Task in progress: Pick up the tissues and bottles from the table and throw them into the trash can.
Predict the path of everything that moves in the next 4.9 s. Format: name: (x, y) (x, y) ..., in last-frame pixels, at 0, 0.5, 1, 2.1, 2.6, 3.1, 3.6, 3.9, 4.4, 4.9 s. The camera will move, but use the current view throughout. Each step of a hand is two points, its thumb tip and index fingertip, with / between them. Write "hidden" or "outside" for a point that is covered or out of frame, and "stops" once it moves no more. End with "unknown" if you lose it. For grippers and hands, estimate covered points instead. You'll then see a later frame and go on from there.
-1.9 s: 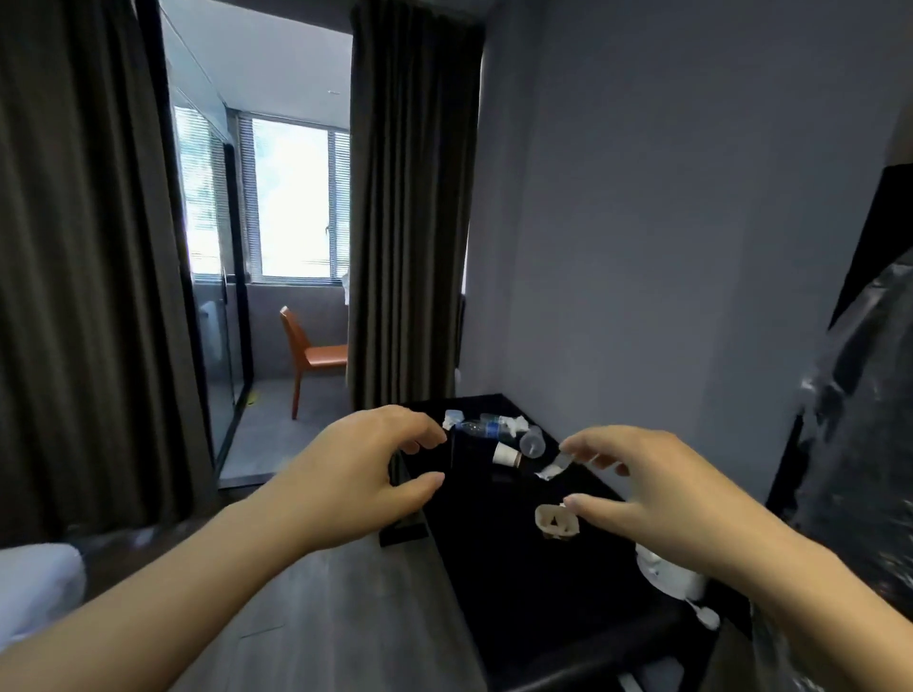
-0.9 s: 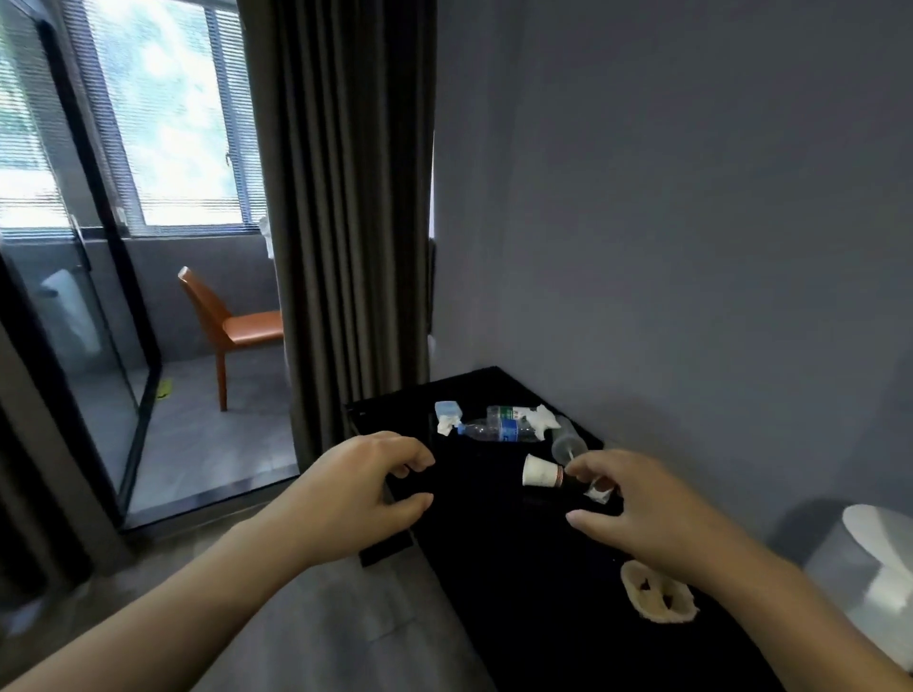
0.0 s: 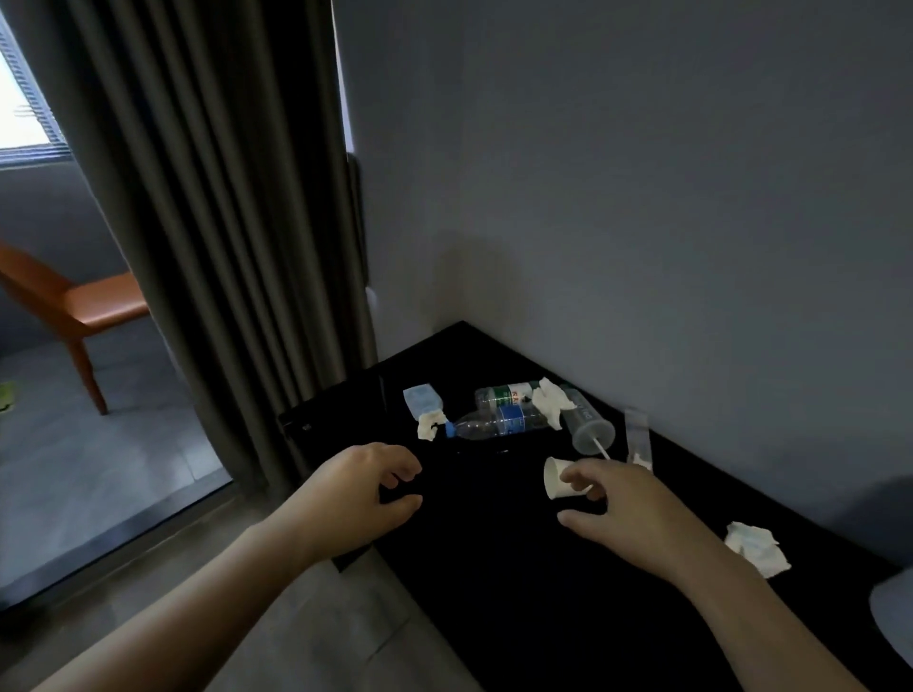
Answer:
large crumpled white tissue: (552, 401) (552, 401) (552, 401) (550, 395) (470, 378) (430, 398) (441, 420) (437, 422) (435, 426) (427, 440)
small crumpled white tissue: (431, 425) (431, 425) (431, 425) (431, 425) (431, 425) (431, 425) (431, 425) (431, 425) (419, 435) (406, 451)
left hand: (422, 497)/(428, 468) (435, 420)/(441, 407) (405, 382)/(409, 375) (430, 402)/(425, 396) (416, 394)/(418, 385) (427, 399)/(424, 371) (441, 425)/(439, 398) (434, 423)/(436, 404) (433, 433)/(439, 398) (423, 447)/(423, 430)
right hand: (557, 513)/(553, 473) (530, 443)/(534, 420) (475, 409)/(490, 395) (526, 401)/(542, 401) (458, 389)/(464, 388) (455, 402)/(456, 392) (484, 427)/(492, 418) (490, 425)/(499, 416) (503, 437)/(513, 427) (494, 446)/(507, 436)

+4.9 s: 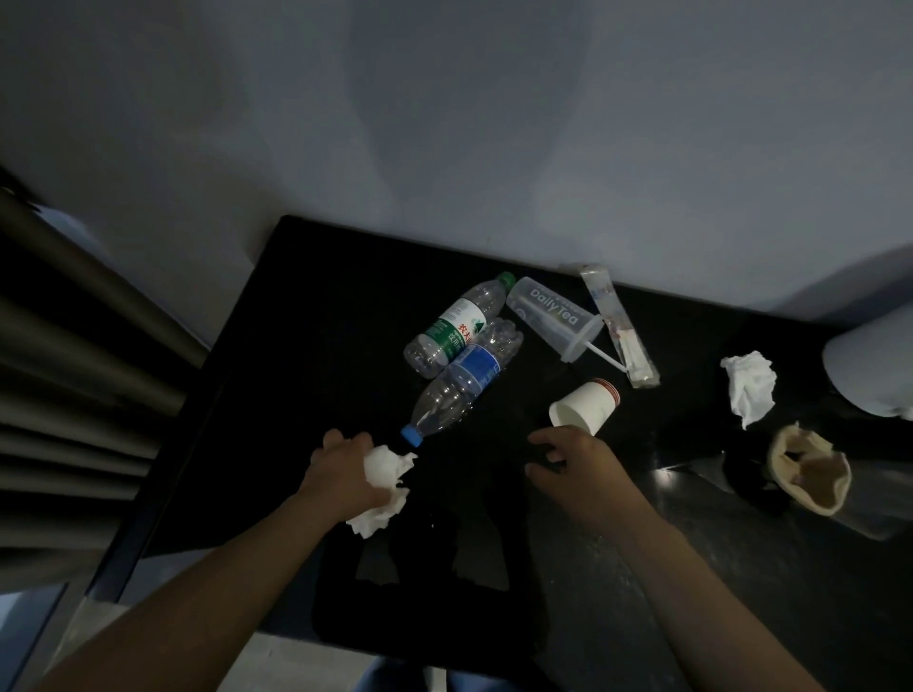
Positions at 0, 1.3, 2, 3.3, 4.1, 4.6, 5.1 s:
large crumpled white tissue: (385, 467) (616, 415) (499, 407) (339, 428) (385, 415) (438, 460) (741, 619)
small crumpled white tissue: (377, 514) (609, 450) (504, 454) (356, 478) (394, 476) (440, 537) outside
white paper cup with red stripe: (586, 408) (613, 397) (504, 387) (344, 406) (393, 390) (453, 436) (786, 611)
water bottle with blue label: (464, 381) (464, 381) (464, 381) (515, 405) (538, 432) (616, 524) outside
left hand: (399, 494)/(370, 457) (620, 444)/(583, 393) (522, 433)/(482, 384) (364, 450)/(327, 414) (409, 442)/(375, 395) (464, 501)/(438, 436) outside/(737, 590)
right hand: (527, 467)/(525, 430) (703, 500)/(704, 473) (586, 465)/(587, 436) (495, 435)/(514, 388) (509, 455)/(550, 421) (581, 548)/(622, 517) outside

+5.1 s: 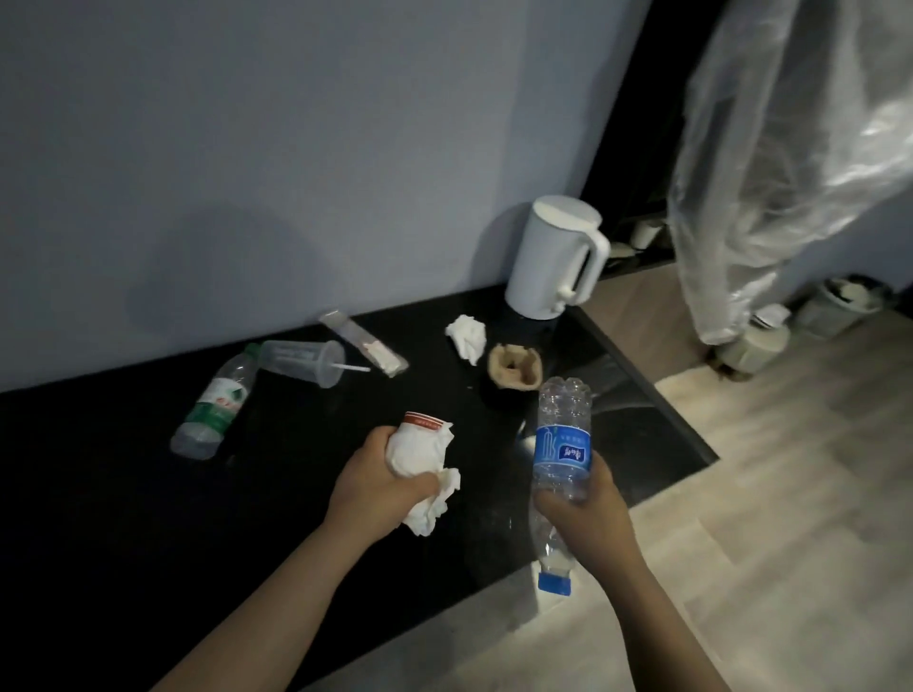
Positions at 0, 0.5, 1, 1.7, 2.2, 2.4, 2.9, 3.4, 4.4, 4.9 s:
large crumpled white tissue: (417, 449) (821, 484) outside outside outside outside outside outside outside outside
small crumpled white tissue: (432, 504) (824, 546) outside outside outside outside outside outside outside outside
white paper cup with red stripe: (425, 425) (845, 464) outside outside outside outside outside outside outside outside
water bottle with blue label: (561, 477) outside outside outside outside outside outside outside outside outside
left hand: (442, 478)/(415, 437) (865, 528)/(815, 469) outside outside outside outside outside outside outside outside
right hand: (537, 495)/(560, 457) outside outside outside outside outside outside outside outside outside

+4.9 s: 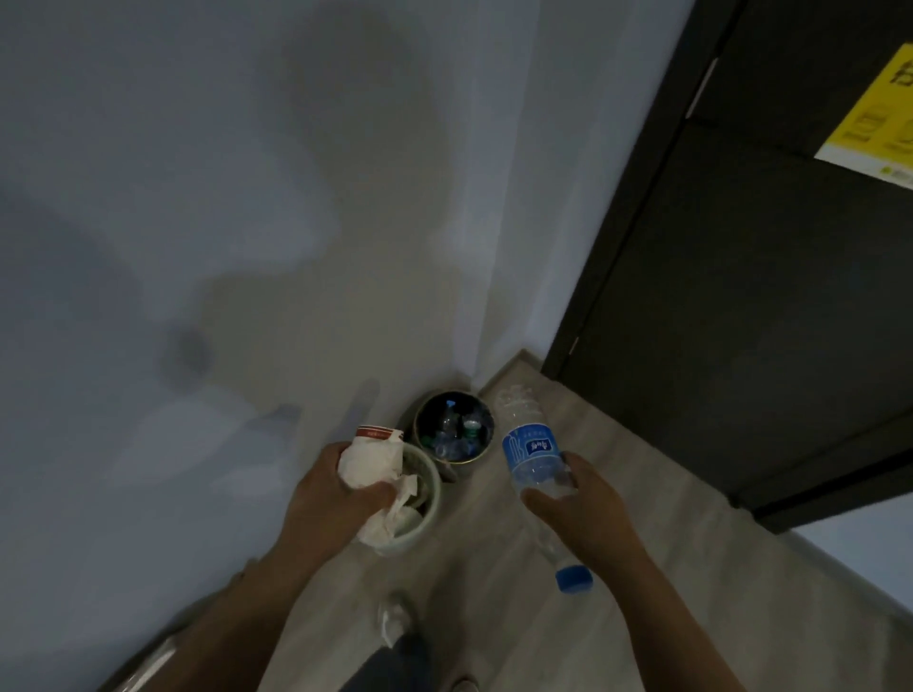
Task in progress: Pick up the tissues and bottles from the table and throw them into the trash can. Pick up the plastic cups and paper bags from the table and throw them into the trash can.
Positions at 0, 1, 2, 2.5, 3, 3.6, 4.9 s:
large crumpled white tissue: (369, 462) (390, 398) (420, 464) (410, 460) (402, 452) (402, 452) hidden
small crumpled white tissue: (391, 515) hidden (423, 493) (423, 475) (417, 471) (417, 471) hidden
white paper cup with red stripe: (377, 437) (386, 387) hidden hidden hidden hidden hidden
water bottle with blue label: (541, 479) (504, 390) (479, 430) (477, 437) (473, 427) (433, 398) hidden
left hand: (393, 483)/(363, 445) (405, 412)/(381, 398) (427, 473)/(406, 466) (417, 467)/(392, 458) (401, 463)/(387, 458) (398, 446)/(390, 444) outside
right hand: (524, 491)/(549, 455) (496, 391)/(510, 379) (475, 435)/(481, 425) (473, 441)/(480, 431) (464, 425)/(478, 429) (446, 414)/(454, 411) outside

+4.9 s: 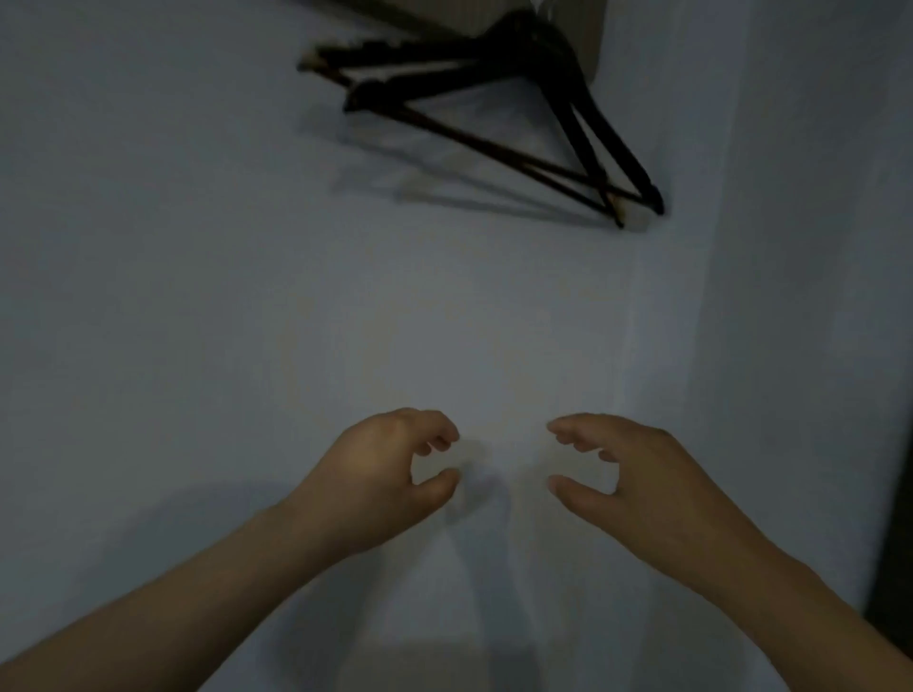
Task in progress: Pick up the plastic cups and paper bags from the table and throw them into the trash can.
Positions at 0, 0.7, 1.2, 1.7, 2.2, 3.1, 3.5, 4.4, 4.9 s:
left hand: (463, 468)/(465, 438) (56, 669)/(65, 574) unknown
right hand: (547, 477)/(542, 421) (239, 573)/(223, 482) unknown

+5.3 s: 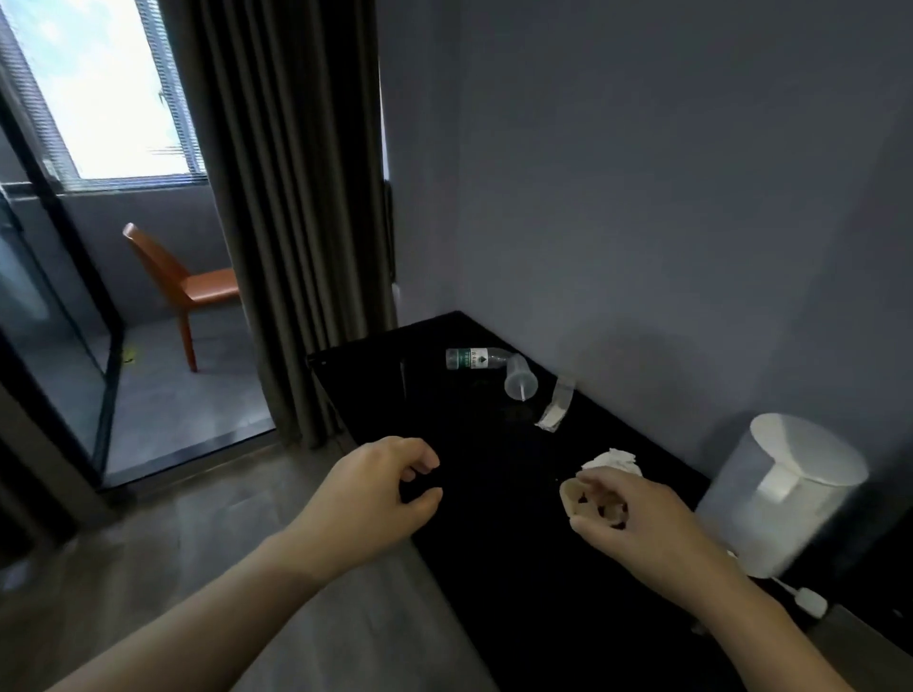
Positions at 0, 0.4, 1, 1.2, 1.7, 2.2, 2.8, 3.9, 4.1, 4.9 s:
brown cardboard cup holder: (592, 502) (592, 502) (592, 502) (592, 502) (588, 496) (610, 469) (609, 464) stops
crumpled white tissue: (613, 462) (613, 462) (613, 462) (613, 462) (613, 462) (613, 462) (607, 446) stops
clear plastic cup with straw: (519, 378) (519, 378) (519, 378) (519, 378) (519, 378) (519, 378) (519, 378) (546, 387) stops
left hand: (445, 491)/(446, 462) (440, 407)/(448, 391) (480, 374)/(491, 366) (499, 373)/(509, 366) (524, 392)/(532, 391) (531, 393)/(539, 391) (531, 375)/(537, 372) (571, 411)/(568, 389) (573, 415)/(567, 391) (558, 406)/(557, 396)
right hand: (570, 521)/(567, 478) (535, 457)/(548, 434) (549, 456)/(585, 442) (557, 462)/(603, 456) (553, 488)/(618, 464) (575, 458)/(639, 447) (575, 460)/(631, 440) (581, 460)/(633, 437) stops

